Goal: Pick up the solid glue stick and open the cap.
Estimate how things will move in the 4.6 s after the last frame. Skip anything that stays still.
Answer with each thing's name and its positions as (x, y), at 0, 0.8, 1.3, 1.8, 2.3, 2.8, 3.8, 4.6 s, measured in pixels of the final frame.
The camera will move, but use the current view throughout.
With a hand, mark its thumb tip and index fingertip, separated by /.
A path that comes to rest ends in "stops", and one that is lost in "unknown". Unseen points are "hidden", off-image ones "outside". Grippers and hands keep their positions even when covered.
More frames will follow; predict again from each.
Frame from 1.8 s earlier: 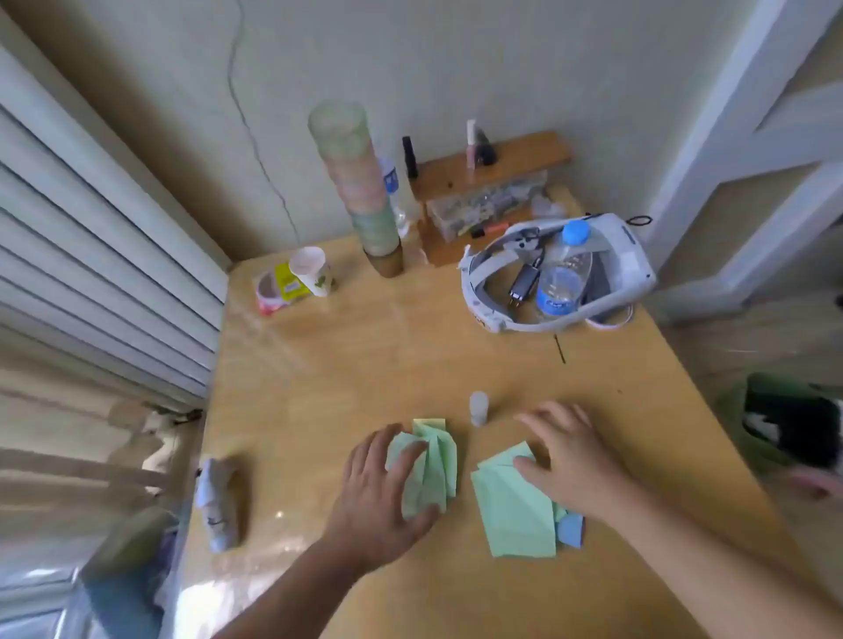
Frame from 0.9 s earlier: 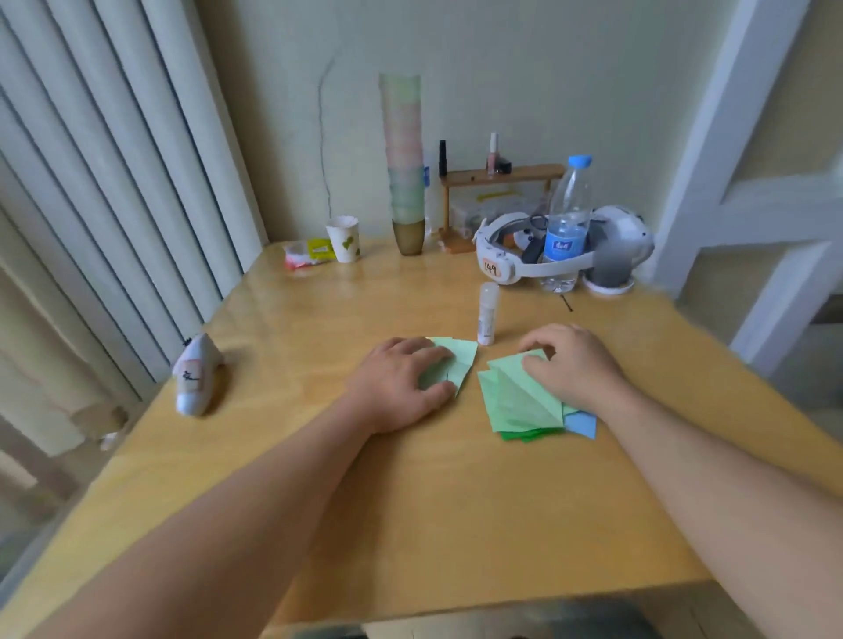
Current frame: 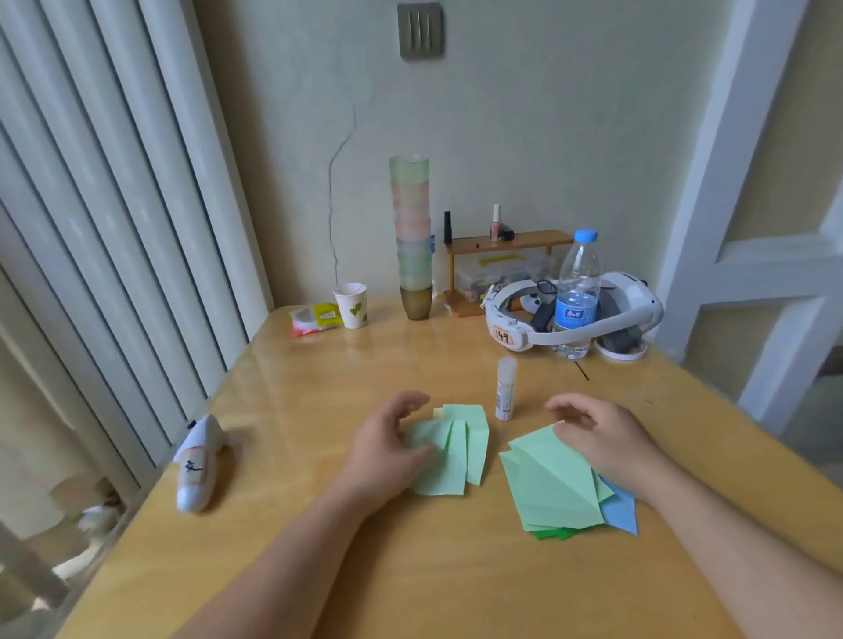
white glue stick: (504, 394) (507, 355) (461, 427) (450, 429) (449, 417) (470, 417) (425, 400) (426, 396)
translucent glue stick cap: (507, 366) (491, 336) (445, 393) (438, 401) (360, 371) (348, 389) (323, 427) (323, 427)
left hand: (430, 448)/(430, 404) (434, 413)/(439, 414) (438, 388)/(456, 390) (433, 391)/(456, 418) (355, 367)/(368, 362) (325, 407)/(315, 407) (425, 389)/(427, 390) (423, 390)/(423, 385)
right hand: (555, 429)/(543, 410) (500, 346)/(484, 357) (452, 401)/(444, 423) (454, 393)/(439, 437) (449, 413)/(452, 436) (467, 437)/(458, 404) (445, 420)/(443, 392) (451, 409)/(435, 426)

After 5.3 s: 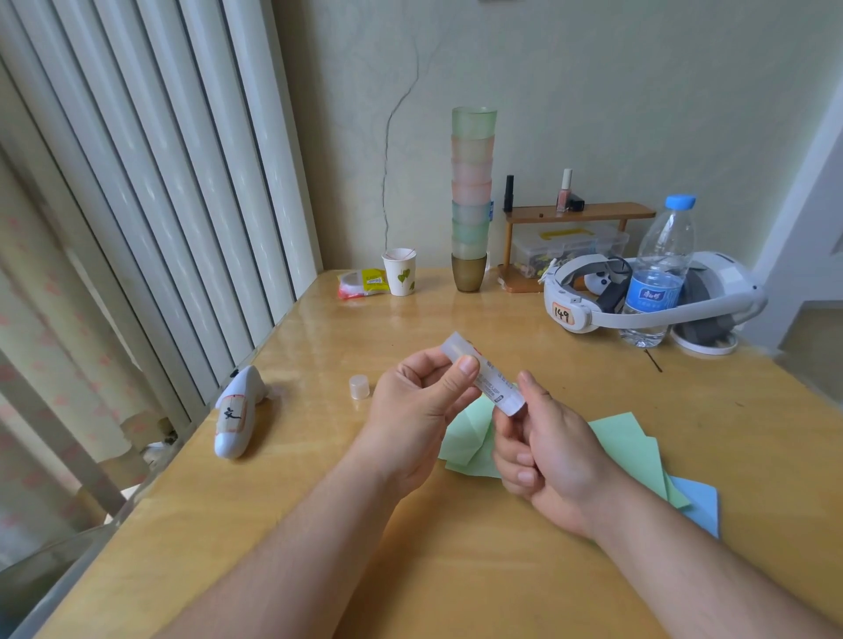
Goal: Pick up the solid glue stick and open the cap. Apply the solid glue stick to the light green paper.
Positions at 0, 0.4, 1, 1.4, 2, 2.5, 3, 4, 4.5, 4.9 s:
white glue stick: (483, 374) (478, 372) (479, 371) (471, 370) (472, 368) (477, 371) (530, 353) (547, 334) (527, 341) (532, 341)
light green rectangular paper: (464, 437) (464, 437) (464, 437) (464, 437) (464, 437) (464, 437) (470, 424) (474, 405) (470, 448) (468, 458)
light green creased paper: (481, 462) (481, 462) (481, 462) (481, 462) (481, 462) (481, 462) (481, 462) (500, 462) (507, 462) (503, 439)
light green folded paper: (504, 403) (504, 403) (504, 403) (504, 403) (504, 403) (504, 403) (504, 403) (507, 378) stops
left hand: (474, 364)/(479, 360) (475, 360)/(474, 357) (476, 363)/(477, 358) (467, 360)/(468, 354) (469, 363)/(470, 357) (478, 370)/(482, 357) (498, 445)/(480, 400) (475, 435)/(482, 430) (475, 503)/(484, 473) (473, 438)/(462, 406)
right hand: (518, 371)/(503, 428) (509, 375)/(485, 405) (522, 370)/(497, 422) (508, 380)/(486, 406) (508, 381)/(492, 421) (491, 396)/(472, 415) (539, 369)/(516, 393) (554, 349)/(524, 368) (539, 358)/(524, 353) (543, 358)/(546, 344)

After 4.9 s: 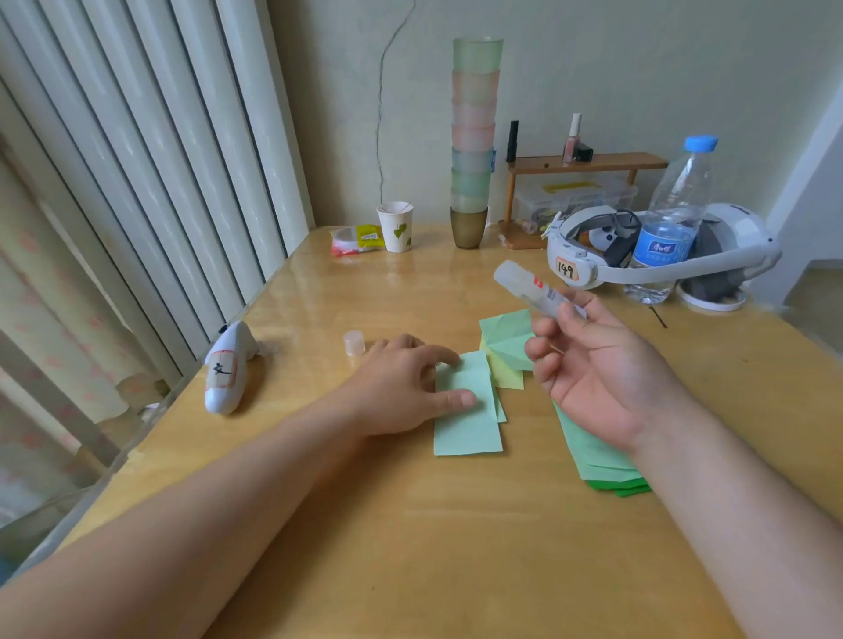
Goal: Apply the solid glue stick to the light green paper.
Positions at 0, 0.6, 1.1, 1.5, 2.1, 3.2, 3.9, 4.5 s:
white glue stick: (537, 291) (574, 310) (555, 323) (515, 328) (538, 339) (518, 330) (501, 352) (490, 373)
light green rectangular paper: (468, 412) (474, 404) (469, 397) (410, 440) (466, 467) (481, 468) stops
light green creased paper: (498, 406) (498, 406) (498, 406) (479, 380) (476, 377) (439, 349) (428, 353) (428, 353)
left hand: (472, 393)/(461, 361) (467, 337)/(483, 337) (465, 358)/(458, 362) (416, 397)/(420, 388) (461, 421)/(446, 411) (420, 344)/(417, 339) (459, 453)/(420, 416) (459, 458)/(422, 414)
right hand: (549, 309)/(552, 294) (596, 281)/(573, 306) (592, 283)/(548, 312) (552, 297)/(508, 324) (572, 293)/(549, 332) (565, 283)/(534, 319) (483, 337)/(501, 349) (453, 369)/(471, 370)

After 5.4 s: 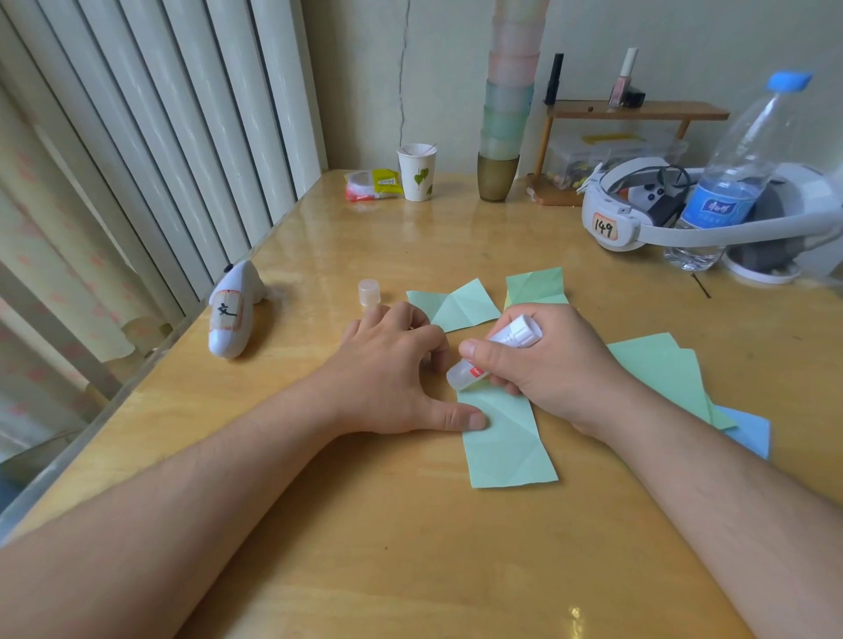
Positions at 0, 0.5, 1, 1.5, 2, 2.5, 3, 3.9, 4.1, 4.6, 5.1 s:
white glue stick: (495, 352) (540, 351) (555, 328) (502, 354) (544, 357) (554, 332) (496, 364) (536, 348) (503, 366) (516, 369) (558, 361)
left hand: (483, 423)/(439, 373) (481, 422)/(439, 372) (481, 423)/(439, 373) (482, 422)/(438, 374) (480, 426)/(439, 373) (480, 426)/(439, 372) (480, 433)/(440, 372) (475, 441)/(442, 373) stops
right hand: (458, 344)/(488, 358) (507, 347)/(537, 357) (525, 316)/(553, 332) (467, 347)/(495, 360) (509, 358)/(540, 362) (522, 322)/(554, 336) (461, 360)/(490, 367) (502, 340)/(531, 355) (464, 363)/(493, 368) (482, 373)/(512, 374) (525, 359)/(545, 362)

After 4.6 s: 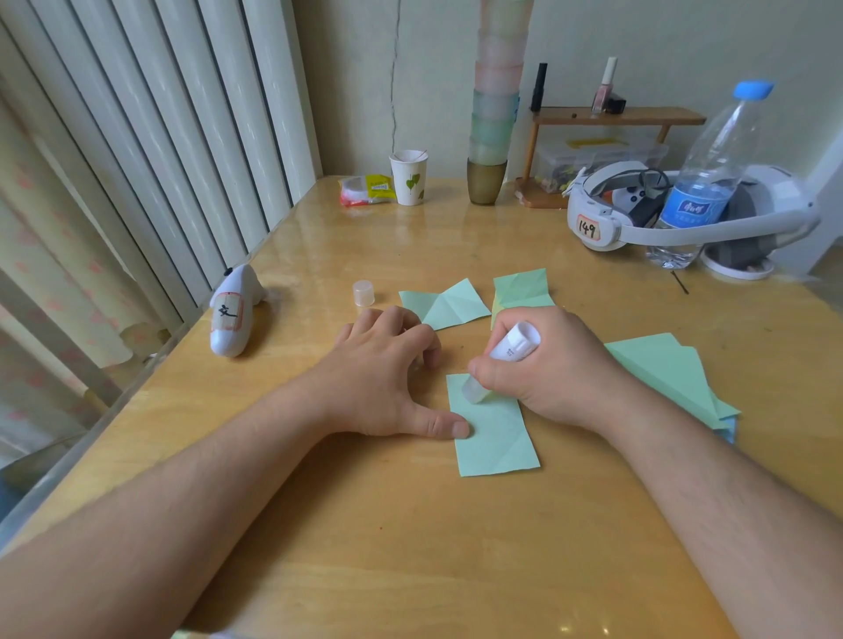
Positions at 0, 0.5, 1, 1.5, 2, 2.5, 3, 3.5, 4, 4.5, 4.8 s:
white glue stick: (502, 361) (541, 353) (494, 360) (500, 365) (538, 361) (509, 349) (491, 364) (514, 372) (560, 344) (510, 370) (498, 374)
left hand: (466, 431)/(432, 367) (466, 432)/(433, 369) (465, 431)/(435, 368) (465, 432)/(433, 368) (465, 433)/(435, 369) (469, 431)/(462, 368) (473, 440)/(461, 359) (472, 442)/(462, 368) (472, 441)/(463, 371) (471, 442)/(458, 364) (474, 444)/(457, 359)
right hand: (470, 366)/(499, 366) (510, 352)/(528, 355) (457, 361)/(474, 360) (464, 370)/(486, 370) (508, 369)/(524, 369) (470, 345)/(501, 357) (453, 362)/(477, 365) (480, 374)/(503, 380) (525, 330)/(551, 351) (489, 380)/(486, 375) (455, 359)/(484, 378)

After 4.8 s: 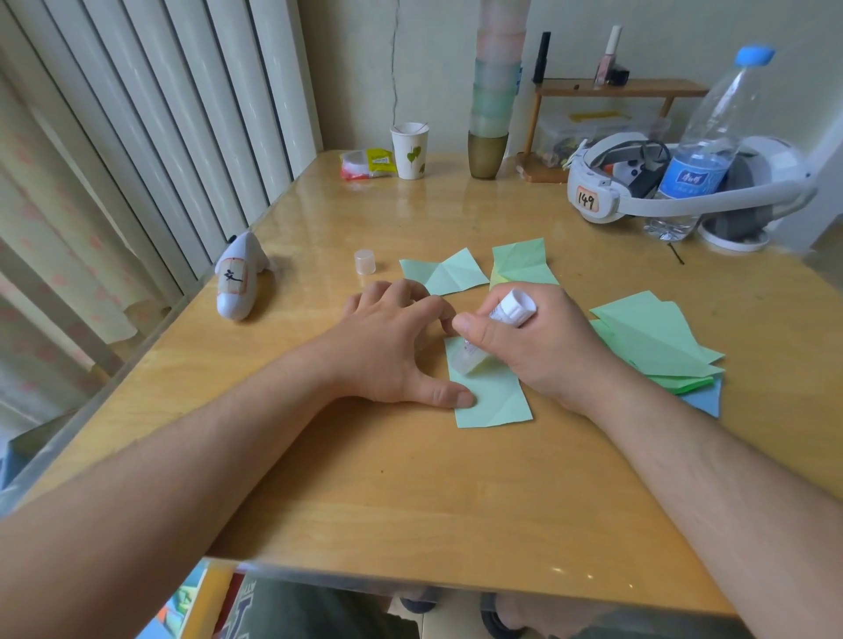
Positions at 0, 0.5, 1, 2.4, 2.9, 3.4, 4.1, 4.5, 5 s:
white glue stick: (494, 331) (523, 333) (554, 313) (533, 335) (529, 319) (484, 344) (536, 341) (539, 318) (497, 344)
left hand: (471, 398)/(455, 323) (470, 401)/(455, 331) (469, 401)/(453, 335) (468, 404)/(440, 351) (466, 408)/(441, 352) (468, 409)/(445, 345) (466, 409)/(439, 352) (467, 409)/(440, 353) (467, 410)/(431, 346)
right hand: (453, 316)/(480, 336) (493, 327)/(517, 339) (523, 296)/(548, 317) (500, 329)/(529, 340) (501, 303)/(524, 323) (448, 341)/(473, 351) (502, 338)/(530, 346) (493, 304)/(513, 320) (453, 341)/(485, 345)

